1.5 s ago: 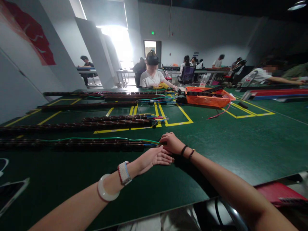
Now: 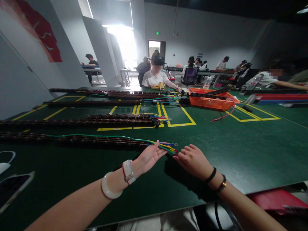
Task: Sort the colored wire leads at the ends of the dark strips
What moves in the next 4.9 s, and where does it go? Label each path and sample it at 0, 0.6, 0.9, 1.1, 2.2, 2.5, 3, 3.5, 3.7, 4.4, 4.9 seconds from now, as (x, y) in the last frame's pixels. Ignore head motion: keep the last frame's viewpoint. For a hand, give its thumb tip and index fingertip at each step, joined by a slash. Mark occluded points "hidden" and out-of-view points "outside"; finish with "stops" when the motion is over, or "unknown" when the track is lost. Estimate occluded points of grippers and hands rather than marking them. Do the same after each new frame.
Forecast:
yellow wire lead: (165, 146) (162, 146) (162, 145) (162, 145) (160, 140) (159, 138) stops
short green wire lead with yellow terminal: (164, 148) hidden hidden hidden (164, 146) (165, 146) (165, 147) (165, 147) (165, 146) (160, 141) (160, 141)
blue and red wire leads: (165, 144) (165, 144) (165, 145) (166, 145) (165, 144) (166, 145) (166, 145) (166, 145) (164, 144) (166, 146) (164, 150)
right hand: (175, 158)/(181, 161) (172, 129)/(176, 132) (170, 129)/(174, 132) (169, 131)/(176, 135) (174, 143)/(180, 144) (172, 138)/(179, 140) (168, 136)/(174, 138) (172, 145)/(177, 141) (170, 162)/(171, 148) (167, 140)/(174, 143) (166, 141)/(175, 145)

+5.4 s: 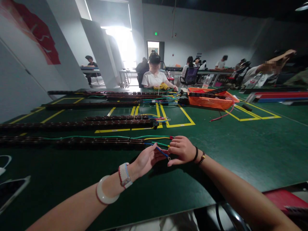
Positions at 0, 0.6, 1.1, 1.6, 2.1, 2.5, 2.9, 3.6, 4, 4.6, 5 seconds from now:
yellow wire lead: (157, 138) (157, 138) (157, 138) (155, 141) (155, 142) (155, 142) (155, 142) (151, 143) (159, 144) (157, 144) (162, 146)
blue and red wire leads: (162, 151) (159, 146) (163, 149) (156, 146) (151, 146) (150, 146) (149, 146) (147, 146) (160, 147) (159, 146) (164, 145)
left hand: (158, 144)/(163, 149) (160, 146)/(165, 154) (163, 148)/(167, 157) (163, 148)/(168, 155) (162, 148)/(168, 156) (161, 147)/(167, 149) (161, 146)/(168, 150) (158, 143)/(162, 143) stops
right hand: (167, 162)/(169, 153) (167, 149)/(172, 150) (168, 137)/(170, 137) (161, 149)/(163, 142) (160, 148)/(161, 146) (160, 145)/(161, 145) (160, 146)/(161, 144) (159, 146)/(158, 144) (163, 150)/(167, 153) (164, 148)/(166, 146) (173, 159)/(182, 160)

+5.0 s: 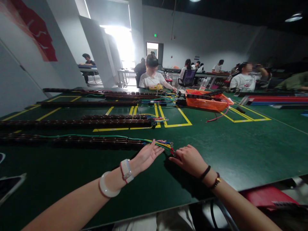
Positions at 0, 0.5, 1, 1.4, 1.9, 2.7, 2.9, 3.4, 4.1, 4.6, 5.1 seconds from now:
yellow wire lead: (161, 144) (160, 144) (159, 144) (159, 144) (158, 143) (156, 137) (155, 135) (155, 138) stops
short green wire lead with yellow terminal: hidden hidden hidden hidden hidden (161, 147) (161, 147) (161, 146) (160, 143) (157, 142) (156, 141)
blue and red wire leads: (162, 143) (162, 143) (162, 144) (162, 143) (161, 143) (162, 145) (162, 145) (162, 145) (159, 145) (160, 149) (161, 149)
left hand: (157, 141)/(161, 141) (157, 140)/(160, 142) (157, 142)/(161, 142) (158, 143)/(161, 142) (158, 143)/(163, 143) (157, 143)/(161, 143) (157, 142)/(161, 144) (157, 143)/(161, 143) (157, 142)/(162, 144) (156, 143)/(163, 147) (157, 143)/(163, 147)
right hand: (170, 158)/(179, 159) (170, 156)/(174, 162) (167, 130)/(171, 132) (168, 131)/(170, 133) (170, 157)/(174, 148) (165, 137)/(171, 137) (164, 133)/(169, 133) (167, 138)/(172, 139) (165, 148)/(169, 145) (163, 143)/(170, 147) (163, 143)/(169, 144)

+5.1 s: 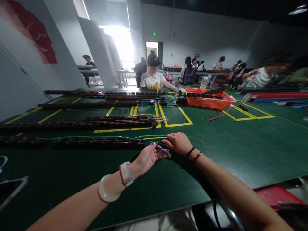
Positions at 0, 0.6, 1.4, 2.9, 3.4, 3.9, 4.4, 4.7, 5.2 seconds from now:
yellow wire lead: (155, 138) (155, 138) (155, 138) (154, 142) (154, 141) (155, 142) (150, 142) stops
blue and red wire leads: (161, 150) (161, 145) (159, 146) (152, 146) (152, 146) (152, 146) (149, 144) stops
left hand: (157, 143)/(163, 147) (159, 143)/(167, 150) (165, 149)/(171, 159) (167, 150)/(172, 160) (166, 150)/(172, 160) (166, 150)/(171, 158) (158, 141)/(162, 143) (159, 141)/(161, 141) (158, 141)/(162, 139)
right hand: (163, 143)/(169, 144) (164, 144)/(169, 145) (166, 142)/(167, 144) (158, 146)/(162, 147) (157, 146)/(161, 147) (160, 146)/(163, 150) (162, 145)/(162, 146) (161, 146)/(156, 142) (159, 157)/(155, 142)

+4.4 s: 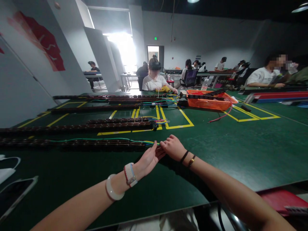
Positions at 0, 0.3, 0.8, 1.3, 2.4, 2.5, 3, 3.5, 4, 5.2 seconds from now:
yellow wire lead: (151, 143) (151, 142) (150, 142) (160, 146) (160, 147) (160, 147) (160, 146) (160, 145) (160, 144) (157, 139)
blue and red wire leads: (150, 146) (149, 146) (148, 146) (163, 144) stops
right hand: (163, 147)/(163, 147) (162, 148)/(157, 144) (160, 158)/(156, 143) (176, 159)/(171, 154) (176, 160)/(170, 158) (175, 160)/(169, 158) (171, 159)/(169, 158) (168, 131)/(168, 132) (169, 135)/(166, 132) (169, 138)/(174, 143)

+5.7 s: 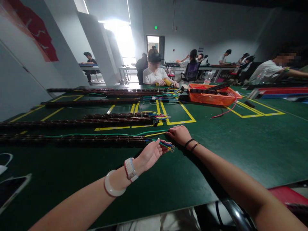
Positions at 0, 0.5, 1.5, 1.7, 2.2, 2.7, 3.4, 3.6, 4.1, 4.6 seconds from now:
short green wire lead with yellow terminal: (163, 145) (162, 144) (159, 138) (160, 139) (159, 141) (159, 141) (159, 141) (159, 141) (155, 141) (155, 141)
blue and red wire leads: (164, 144) (163, 143) (163, 147) (163, 147) (162, 144) (158, 144) (158, 144) (158, 144) (154, 143) (154, 144)
left hand: (160, 140)/(165, 141) (161, 140)/(166, 141) (160, 139)/(164, 144) (160, 139)/(165, 144) (161, 139)/(165, 144) (173, 148)/(174, 164) (173, 149)/(173, 167) stops
right hand: (167, 133)/(171, 135) (171, 156)/(170, 144) (167, 140)/(174, 143) (167, 141)/(174, 142) (166, 154)/(167, 148) (168, 151)/(171, 152) (167, 137)/(168, 128) (163, 144)/(162, 131) (161, 146)/(161, 141) (160, 145)/(160, 144)

